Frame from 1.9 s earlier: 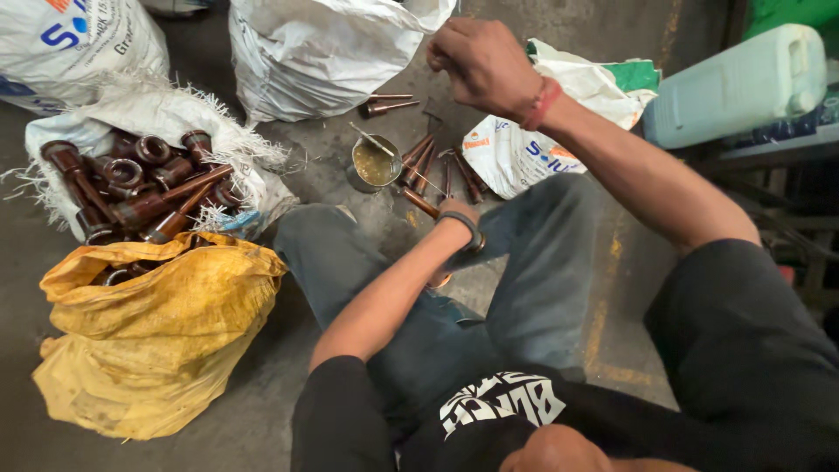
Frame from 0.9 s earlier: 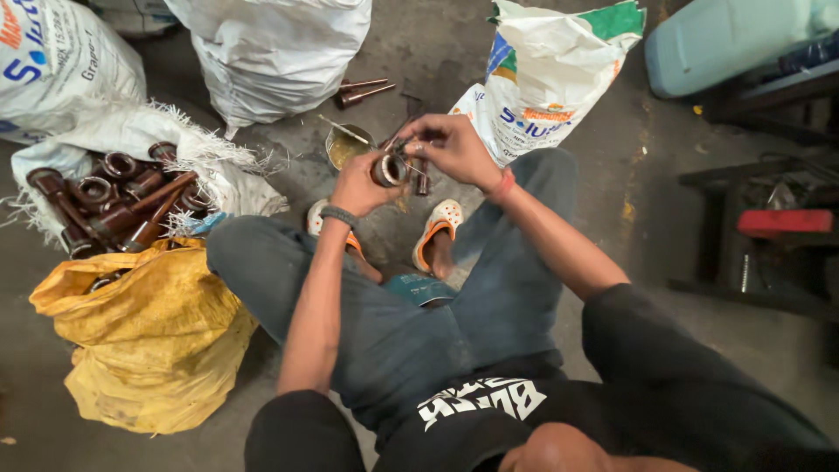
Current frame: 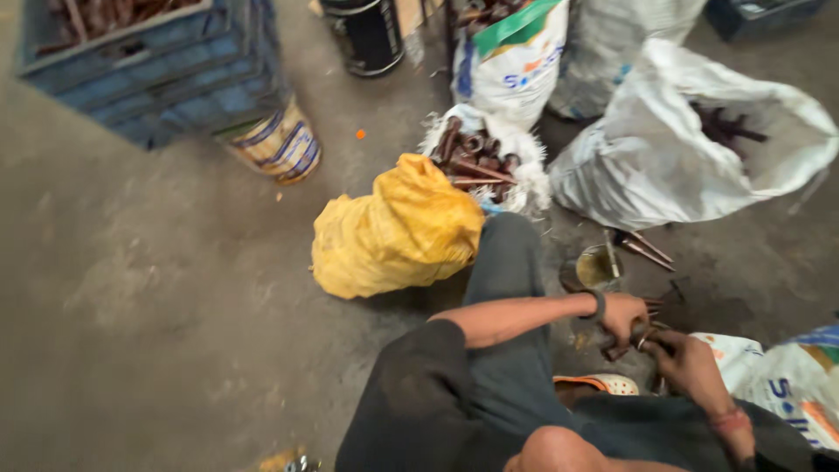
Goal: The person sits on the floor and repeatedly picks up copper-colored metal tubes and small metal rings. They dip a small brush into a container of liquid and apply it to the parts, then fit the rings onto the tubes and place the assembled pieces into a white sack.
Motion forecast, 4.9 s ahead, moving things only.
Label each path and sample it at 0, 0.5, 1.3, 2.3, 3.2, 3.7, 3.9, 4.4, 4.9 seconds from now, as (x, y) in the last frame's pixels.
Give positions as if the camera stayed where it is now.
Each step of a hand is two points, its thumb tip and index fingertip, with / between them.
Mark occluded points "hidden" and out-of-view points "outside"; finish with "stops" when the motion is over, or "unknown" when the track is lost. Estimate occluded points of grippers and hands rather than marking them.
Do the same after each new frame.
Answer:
copper-brown flared metal tube: (627, 341) (628, 338) (644, 377) (680, 315) (659, 323) (648, 327) (666, 312) (682, 303) (684, 302)
left hand: (622, 349)/(639, 334) (611, 361)/(618, 349) (626, 389)/(636, 369) (681, 335)/(681, 310) (705, 373)/(705, 364) (688, 329)/(692, 327) (717, 286)/(714, 295) (716, 265)/(723, 287) (715, 259)/(731, 292)
right hand: (649, 343)/(646, 336) (646, 363)/(640, 360) (654, 393)/(651, 387) (728, 355)/(718, 355) (712, 394)/(720, 382) (732, 335)/(736, 323) (758, 339)/(763, 323) (731, 308)/(747, 287) (735, 332)/(749, 311)

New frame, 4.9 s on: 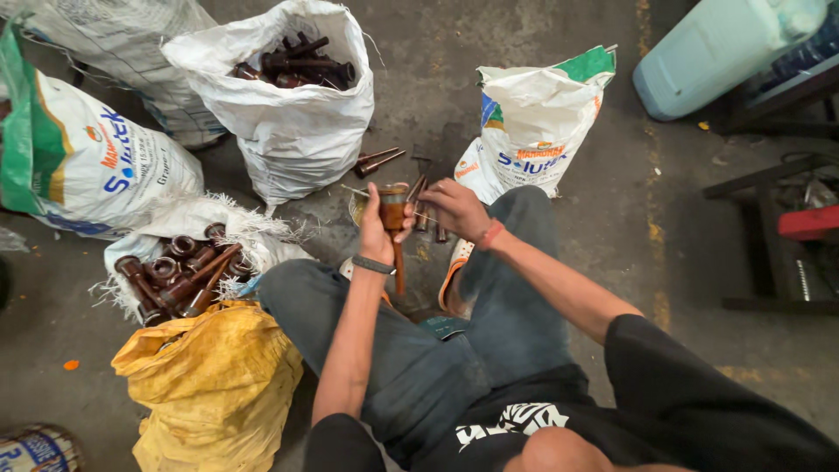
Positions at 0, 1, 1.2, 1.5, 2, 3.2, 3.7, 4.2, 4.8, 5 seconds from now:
copper-brown flared metal tube: (395, 229) (377, 226) (381, 227) (383, 233) (387, 226) (297, 63) hidden hidden hidden hidden
dark brown flared metal tube: (442, 229) (442, 229) (442, 229) (442, 229) (442, 229) (442, 229) (442, 229) (442, 229) (473, 207) (470, 193)
small dark hex key: (419, 194) (429, 187) (403, 188) (385, 201) (401, 192) hidden hidden (425, 162) stops
left hand: (371, 185)/(404, 191) (346, 181)/(379, 184) (363, 185)/(376, 194) (359, 186)/(371, 195) (366, 187)/(380, 197) (353, 140)/(361, 149) (345, 157)/(349, 161) (345, 164)/(347, 167) (392, 167)/(384, 166) (415, 189)/(403, 155)
right hand: (435, 210)/(421, 195) (417, 191)/(415, 183) (402, 195)/(399, 192) (382, 205)/(380, 197) (397, 196)/(394, 194) (307, 53)/(325, 48) (446, 79)/(448, 81) (430, 221)/(438, 220) (454, 199)/(461, 201) (459, 193)/(466, 186)

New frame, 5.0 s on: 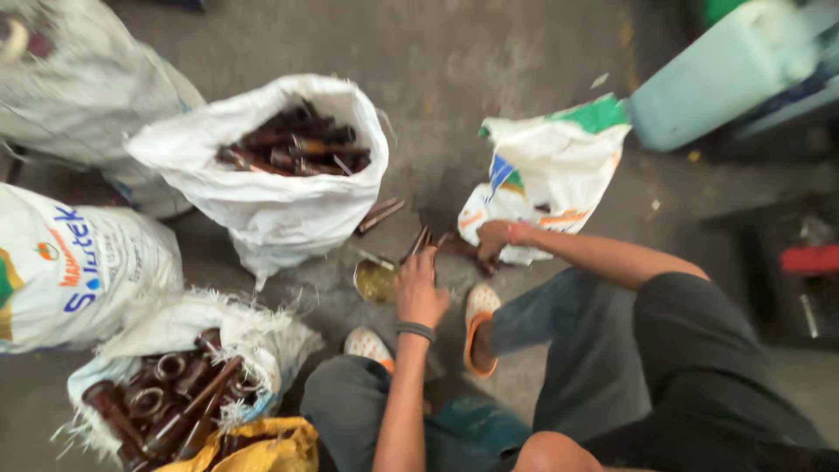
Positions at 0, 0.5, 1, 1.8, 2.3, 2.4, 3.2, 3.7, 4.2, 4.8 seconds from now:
dark brown flared metal tube: (488, 260) (334, 262) (416, 249) (412, 266) (427, 265) (440, 266) (479, 257) (411, 256) (412, 298) (386, 319)
left hand: (447, 289)/(433, 255) (362, 258)/(348, 254) (435, 248)/(422, 240) (436, 262)/(427, 259) (441, 263)/(432, 259) (448, 265)/(435, 263) (481, 270)/(467, 263) (438, 267)/(419, 256) (430, 309)/(416, 300) (423, 316)/(419, 318)
right hand: (485, 272)/(488, 260) (419, 267)/(409, 267) (398, 321)/(389, 316) (400, 376)/(393, 368) (399, 354)/(394, 346) (390, 328)/(385, 319) (382, 269)/(379, 264) (396, 271)/(388, 256) (459, 322)/(444, 312) (435, 295)/(434, 302)

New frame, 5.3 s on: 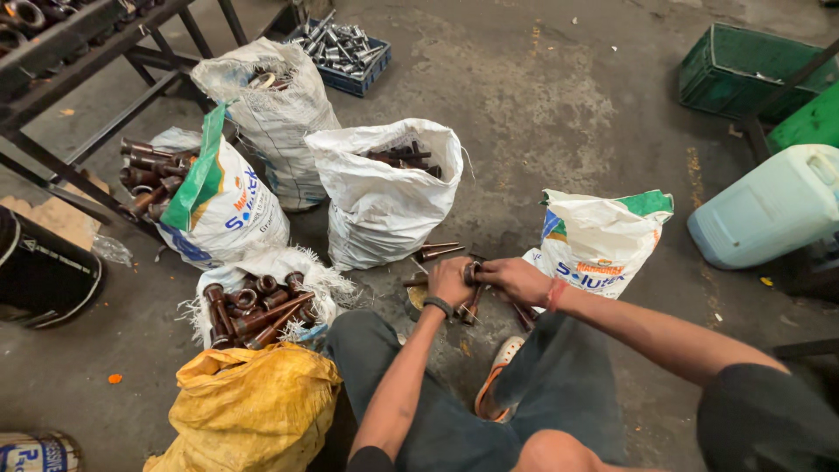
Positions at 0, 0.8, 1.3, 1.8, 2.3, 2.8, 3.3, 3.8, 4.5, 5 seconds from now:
dark brown flared metal tube: (452, 275) (458, 297) (471, 280) (460, 287) (489, 294) (463, 282) (481, 297) (444, 322) (457, 276) (464, 286)
small dark hex key: hidden hidden hidden hidden hidden (506, 286) (528, 280) (518, 294) (503, 314) (479, 286)
left hand: (477, 276)/(470, 271) (486, 303)/(484, 295) (499, 289)/(495, 282) (493, 291)/(491, 285) (501, 304)/(499, 294) (495, 282)/(493, 281) (496, 316)/(479, 292) (474, 301)/(470, 294) (477, 289)/(464, 277) (483, 292)/(465, 277)
right hand: (499, 292)/(476, 276) (500, 305)/(500, 313) (507, 299)/(500, 295) (503, 293)/(505, 299) (525, 316)/(508, 301) (510, 289)/(504, 288) (523, 285)/(516, 276) (486, 295)/(479, 287) (500, 315)/(495, 307) (482, 285)/(481, 276)

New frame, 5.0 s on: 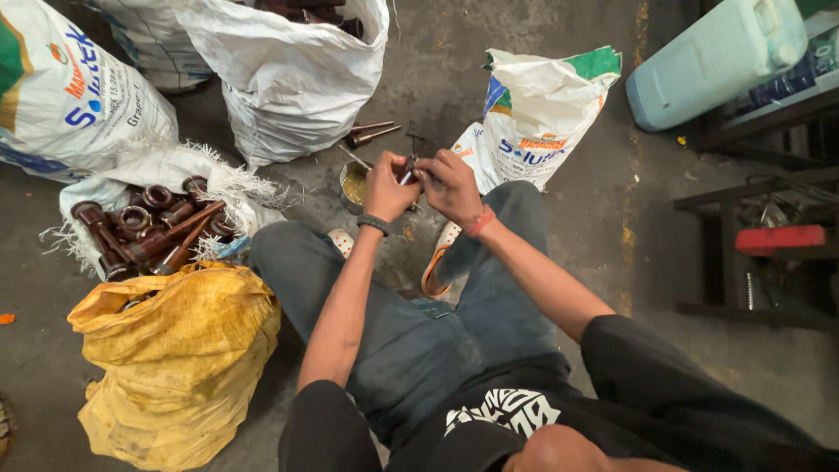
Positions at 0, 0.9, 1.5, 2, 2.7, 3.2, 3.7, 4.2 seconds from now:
dark brown flared metal tube: (400, 174) (407, 199) (414, 199) (400, 189) (389, 193) (383, 193) (398, 178) (388, 186)
small dark hex key: (417, 173) hidden hidden (437, 165) (429, 164) (425, 170) (404, 160) (416, 167)
left hand: (422, 180)/(400, 164) (417, 176)/(416, 165) (407, 155)/(421, 166) (384, 148)/(414, 160) (365, 149)/(402, 159) (359, 149)/(403, 146) (389, 151)/(384, 138) (363, 151)/(392, 153)
right hand: (419, 175)/(417, 165) (445, 172)/(440, 166) (429, 168)/(429, 159) (436, 165)/(434, 157) (431, 166)/(430, 158) (424, 166)/(422, 156) (410, 159)/(400, 161) (418, 166)/(417, 170)

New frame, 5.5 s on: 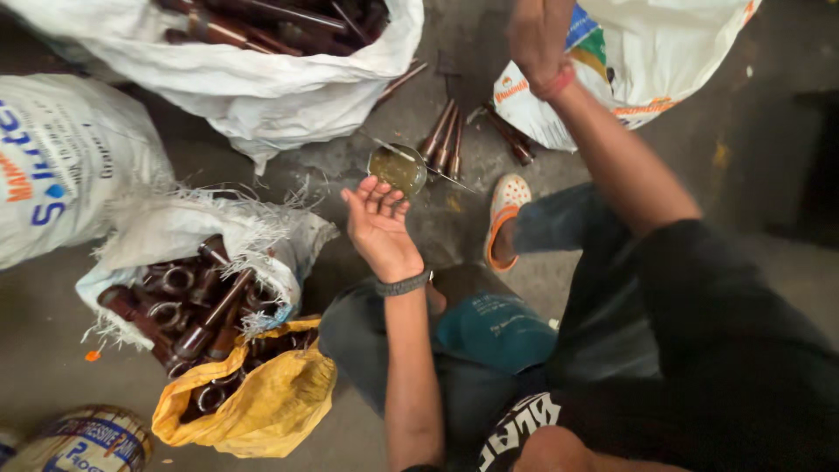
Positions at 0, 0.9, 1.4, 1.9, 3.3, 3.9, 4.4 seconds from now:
dark brown flared metal tube: (455, 148) (485, 138) (538, 251) (467, 256) (362, 149) (370, 124) (366, 123)
left hand: (345, 197)/(372, 182) (410, 164)/(422, 165) (530, 270)/(559, 244) (508, 268)/(481, 248) (375, 148)/(353, 139) (387, 122)/(366, 118) (385, 125)/(364, 120)
right hand: (504, 11)/outside (473, 160)/(459, 146) (523, 260)/(527, 256) (609, 296)/(592, 288) (355, 168)/(349, 159) (425, 181)/(418, 175) (426, 154)/(424, 165)

